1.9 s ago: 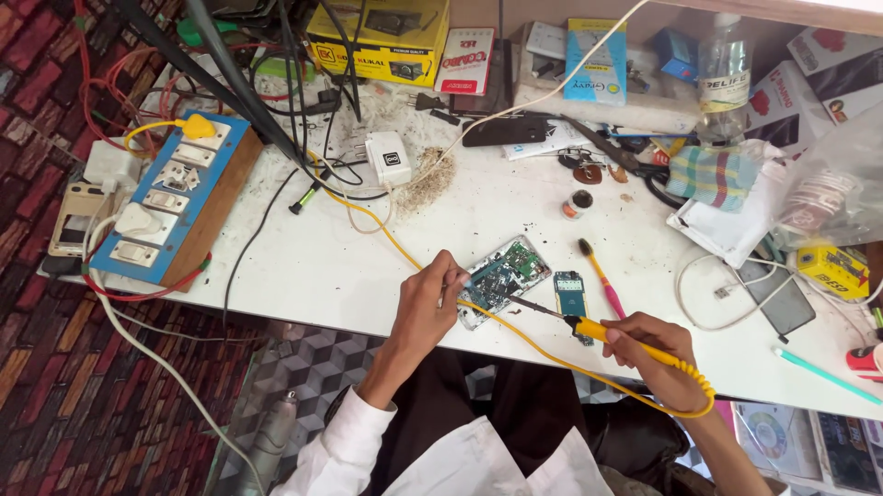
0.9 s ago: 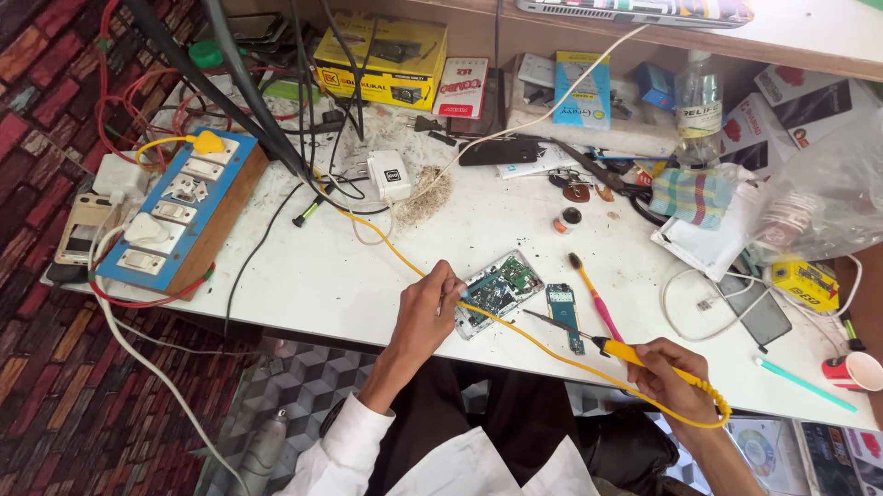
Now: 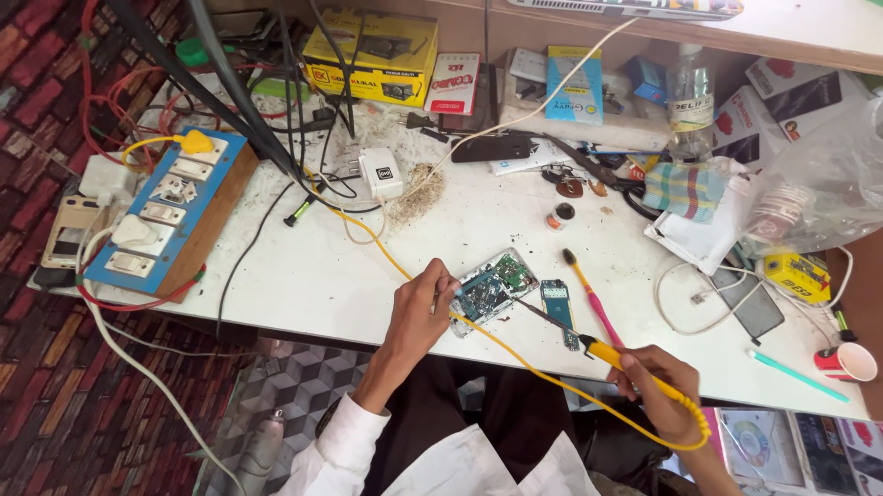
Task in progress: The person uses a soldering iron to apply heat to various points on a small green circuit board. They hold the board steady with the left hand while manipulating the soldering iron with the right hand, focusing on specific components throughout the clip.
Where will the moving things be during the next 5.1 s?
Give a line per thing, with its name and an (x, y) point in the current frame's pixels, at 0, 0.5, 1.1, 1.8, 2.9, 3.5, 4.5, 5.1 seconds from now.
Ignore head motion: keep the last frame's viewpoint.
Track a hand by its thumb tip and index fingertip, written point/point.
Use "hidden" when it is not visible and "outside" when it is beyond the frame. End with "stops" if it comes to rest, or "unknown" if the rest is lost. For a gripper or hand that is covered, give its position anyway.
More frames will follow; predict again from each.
yellow soldering iron: (603, 351) (614, 353) (615, 349) (580, 357) (576, 355) (577, 353) (572, 356) (563, 355)
right hand: (627, 359)/(616, 362) (641, 356)/(626, 363) (641, 356)/(628, 359) (602, 362)/(591, 360) (593, 372)/(592, 369) (595, 365)/(587, 364) (592, 364)/(585, 364) (582, 367)/(575, 362)

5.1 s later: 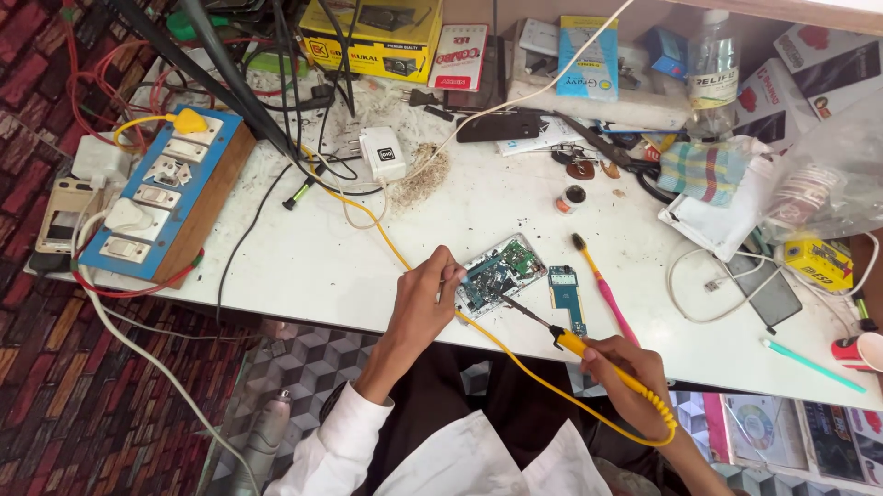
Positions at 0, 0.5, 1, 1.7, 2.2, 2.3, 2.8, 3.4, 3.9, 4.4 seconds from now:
yellow soldering iron: (571, 342) (582, 342) (586, 343) (590, 334) (583, 338) (583, 338) (595, 327) (586, 338) stops
right hand: (590, 354)/(583, 349) (602, 351)/(594, 346) (607, 350)/(599, 347) (611, 337)/(604, 344) (600, 349)/(601, 349) (602, 349)/(599, 347) (622, 325)/(607, 339) (601, 357)/(603, 346) (608, 336)/(597, 341) (608, 341)/(598, 342)

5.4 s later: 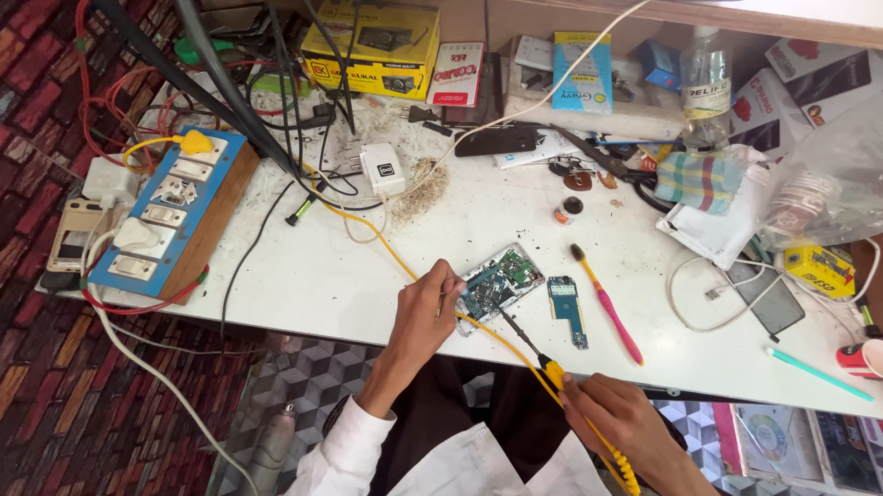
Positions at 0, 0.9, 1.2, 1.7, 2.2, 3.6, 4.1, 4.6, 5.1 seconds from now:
yellow soldering iron: (555, 372) (550, 366) (548, 369) (563, 358) stops
right hand: (567, 403)/(565, 386) (561, 388)/(563, 372) (559, 392)/(561, 376) (581, 368)/(574, 378) (572, 379)/(574, 370) (570, 374)/(573, 372) (563, 372)/(566, 367) (576, 364)/(577, 360) (571, 368)/(573, 364)

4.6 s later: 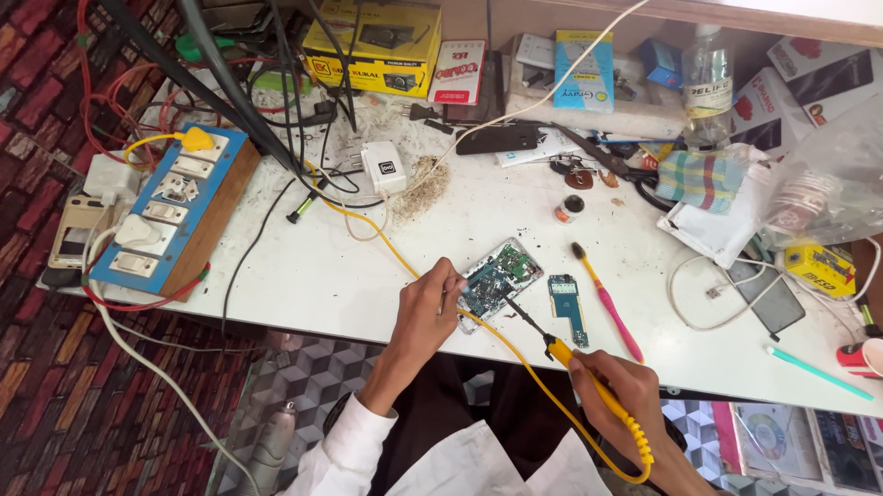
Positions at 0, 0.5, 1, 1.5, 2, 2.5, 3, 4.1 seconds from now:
right hand: (576, 363)/(577, 359) (571, 367)/(573, 363) (563, 372)/(565, 362) (564, 373)/(566, 364) (564, 372)/(566, 365) (563, 375)/(566, 366) stops

